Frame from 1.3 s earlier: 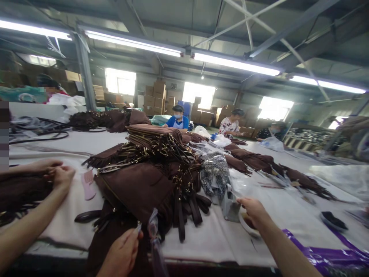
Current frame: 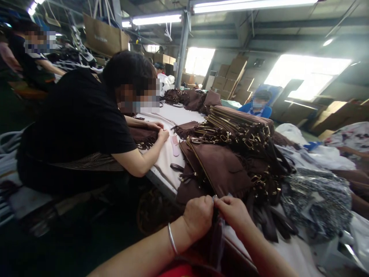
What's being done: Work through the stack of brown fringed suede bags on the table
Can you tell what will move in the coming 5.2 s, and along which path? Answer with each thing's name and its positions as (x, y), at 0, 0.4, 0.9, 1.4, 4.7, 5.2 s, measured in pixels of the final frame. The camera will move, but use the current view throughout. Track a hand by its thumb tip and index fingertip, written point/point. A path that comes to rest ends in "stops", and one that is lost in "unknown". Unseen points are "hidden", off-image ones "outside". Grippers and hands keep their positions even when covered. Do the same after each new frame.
small piece of clear tape: (217, 199) (227, 199) (226, 199) (229, 200) hidden hidden
left hand: (212, 205)/(212, 208) (213, 204)/(212, 209) (215, 203)/(215, 211) (218, 206)/(222, 216) (246, 131)/(243, 134) (207, 142)/(205, 142)
right hand: (214, 198)/(218, 210) (215, 204)/(214, 211) stops

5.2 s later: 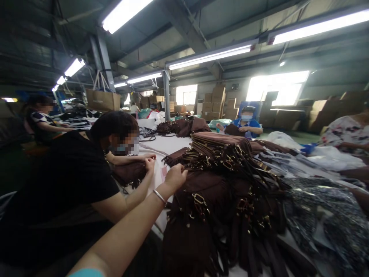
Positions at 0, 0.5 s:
left hand: (186, 172)/(186, 172) (206, 220)/(205, 222)

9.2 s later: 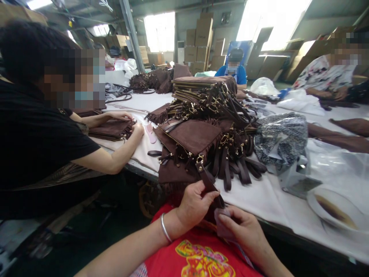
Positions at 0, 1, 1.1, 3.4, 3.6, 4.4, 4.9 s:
clear plastic strap sleeve: (229, 233) (228, 231) (228, 230) hidden hidden (201, 179) (200, 176)

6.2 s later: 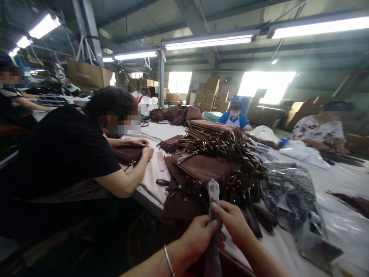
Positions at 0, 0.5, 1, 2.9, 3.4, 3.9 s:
clear plastic strap sleeve: (214, 218) (209, 223) (211, 204) (204, 211) (203, 208) (203, 213)
left hand: (220, 218)/(222, 225) (213, 198)/(215, 210) (211, 207)/(214, 217) (204, 212)/(205, 218) unknown
right hand: (212, 203)/(214, 213) (213, 196)/(213, 208) (208, 196)/(208, 201) (212, 193)/(211, 197) (200, 195)/(201, 195) unknown

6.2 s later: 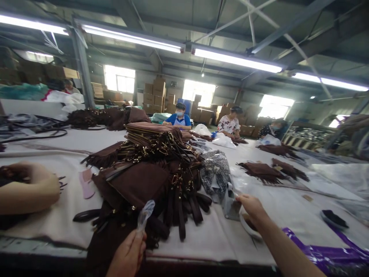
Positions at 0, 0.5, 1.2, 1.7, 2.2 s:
brown fringed suede bag: (141, 183) (141, 183) (135, 184) (136, 189) (135, 189)
clear plastic strap sleeve: (142, 223) (141, 224) (138, 231) (135, 231) (133, 233)
small piece of clear tape: hidden (233, 206) (145, 239) (131, 235) (131, 238)
left hand: (144, 232)/(147, 241) (144, 232)/(146, 242) (135, 241)/(140, 249) (129, 250)/(131, 244) (127, 248)/(131, 250)
right hand: (237, 198)/(238, 200) (234, 207)/(236, 214) (148, 240)/(152, 255) (132, 237)/(138, 246) (132, 240)/(135, 249)

